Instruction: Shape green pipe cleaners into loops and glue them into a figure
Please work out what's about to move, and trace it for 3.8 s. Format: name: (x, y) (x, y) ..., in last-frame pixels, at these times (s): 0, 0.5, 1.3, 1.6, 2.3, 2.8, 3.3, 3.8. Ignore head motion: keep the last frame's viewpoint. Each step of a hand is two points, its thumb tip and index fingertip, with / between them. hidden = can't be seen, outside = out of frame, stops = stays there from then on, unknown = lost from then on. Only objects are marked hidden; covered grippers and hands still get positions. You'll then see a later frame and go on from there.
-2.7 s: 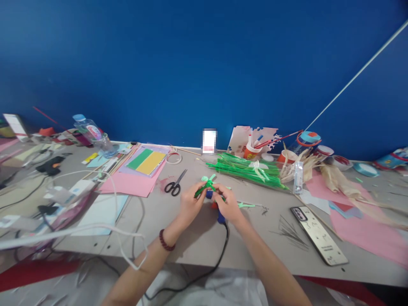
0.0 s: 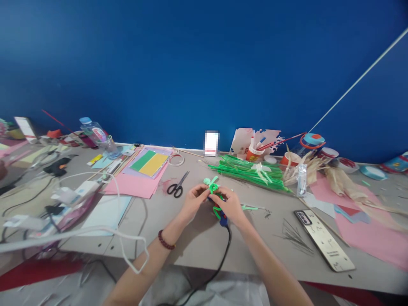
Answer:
left hand: (210, 191)/(209, 191) (208, 188)/(207, 191) (208, 193)/(207, 198) (209, 190)/(211, 198) (212, 194)/(212, 202) (211, 193)/(209, 201) (208, 189)/(207, 201) (209, 190)/(205, 203)
right hand: (211, 194)/(211, 197) (212, 192)/(214, 198) (215, 192)/(210, 193) (215, 192)/(212, 193) (217, 193)/(217, 192) (213, 194)/(216, 190) (217, 191)/(215, 192) (219, 189)/(216, 188)

